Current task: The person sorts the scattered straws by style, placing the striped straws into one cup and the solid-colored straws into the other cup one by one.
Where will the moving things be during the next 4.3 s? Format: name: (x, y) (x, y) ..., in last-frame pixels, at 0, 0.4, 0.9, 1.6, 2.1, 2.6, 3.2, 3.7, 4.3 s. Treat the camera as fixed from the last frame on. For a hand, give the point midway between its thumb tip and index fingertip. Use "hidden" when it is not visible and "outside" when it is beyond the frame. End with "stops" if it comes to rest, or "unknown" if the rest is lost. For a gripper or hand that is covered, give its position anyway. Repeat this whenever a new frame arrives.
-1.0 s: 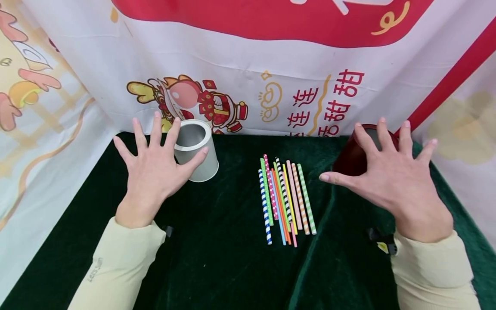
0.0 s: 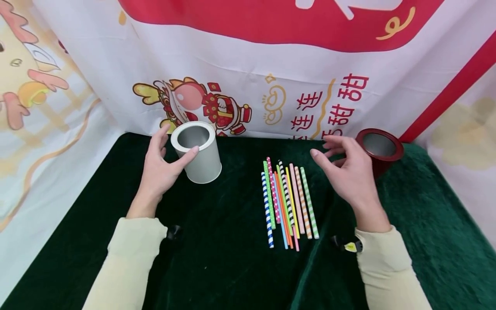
green and white striped straw: (309, 202) (309, 202) (309, 202) (309, 202) (308, 202) (309, 201) (312, 192) (309, 176) (288, 144)
right hand: (314, 143) (306, 157) (303, 169) (300, 174) (299, 174) (302, 171) (309, 160) (312, 140) (300, 113)

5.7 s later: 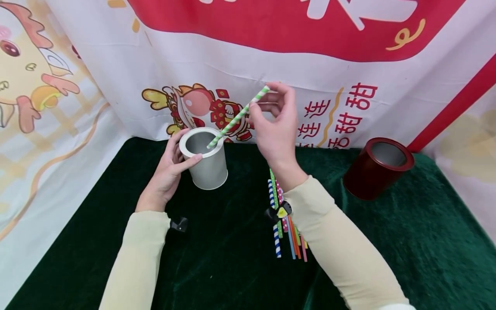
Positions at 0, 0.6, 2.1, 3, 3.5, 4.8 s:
green and white striped straw: (239, 116) (222, 131) (215, 142) stops
right hand: (256, 94) (229, 113) (217, 133) (271, 146) (300, 157) (307, 173)

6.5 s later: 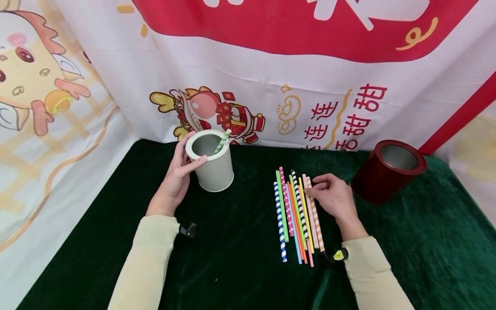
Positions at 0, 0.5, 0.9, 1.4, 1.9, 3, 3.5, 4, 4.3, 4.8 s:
orange and white striped straw: (315, 214) (315, 214) (316, 213) (318, 211) (319, 209) (319, 205) (319, 205) (315, 194) (309, 180) (296, 153)
right hand: (307, 184) (307, 183) (308, 182) (309, 179) (311, 176) (314, 170) (314, 170) (319, 157) (318, 144) (312, 118)

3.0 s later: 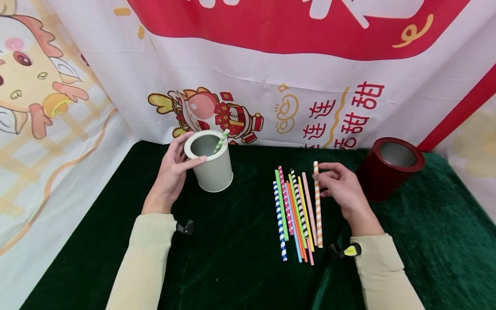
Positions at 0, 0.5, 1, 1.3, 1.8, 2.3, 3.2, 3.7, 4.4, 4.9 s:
orange and white striped straw: (318, 204) (318, 203) (314, 193) (307, 179) (294, 152) (277, 128) (246, 126) (233, 134) (221, 144) (219, 145)
right hand: (313, 169) (313, 168) (317, 156) (316, 143) (309, 117) (300, 99) (267, 103) (248, 111) (228, 126) (224, 130)

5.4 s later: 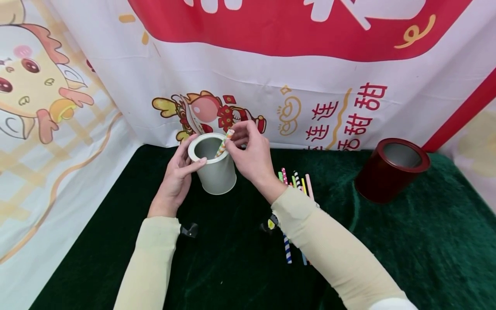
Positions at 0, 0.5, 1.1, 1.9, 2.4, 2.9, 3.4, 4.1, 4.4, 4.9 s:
right hand: (226, 134) (226, 135) (251, 137) (307, 159) (309, 167) (310, 177) (307, 181) (306, 186) stops

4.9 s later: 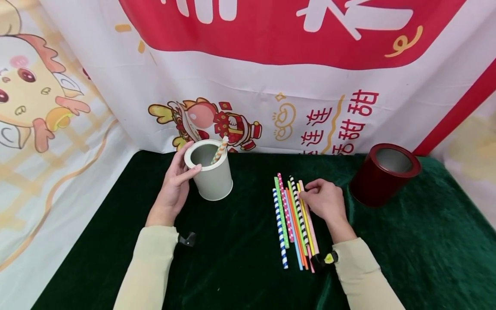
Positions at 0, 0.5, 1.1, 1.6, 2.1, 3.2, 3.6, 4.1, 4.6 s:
light pink straw: (308, 217) (308, 217) (309, 216) (312, 213) (313, 204) (299, 174) (284, 150) (267, 135) (245, 136)
right hand: (300, 190) (299, 190) (300, 190) (303, 183) (309, 172) (316, 148) (306, 130) (288, 117) (261, 121)

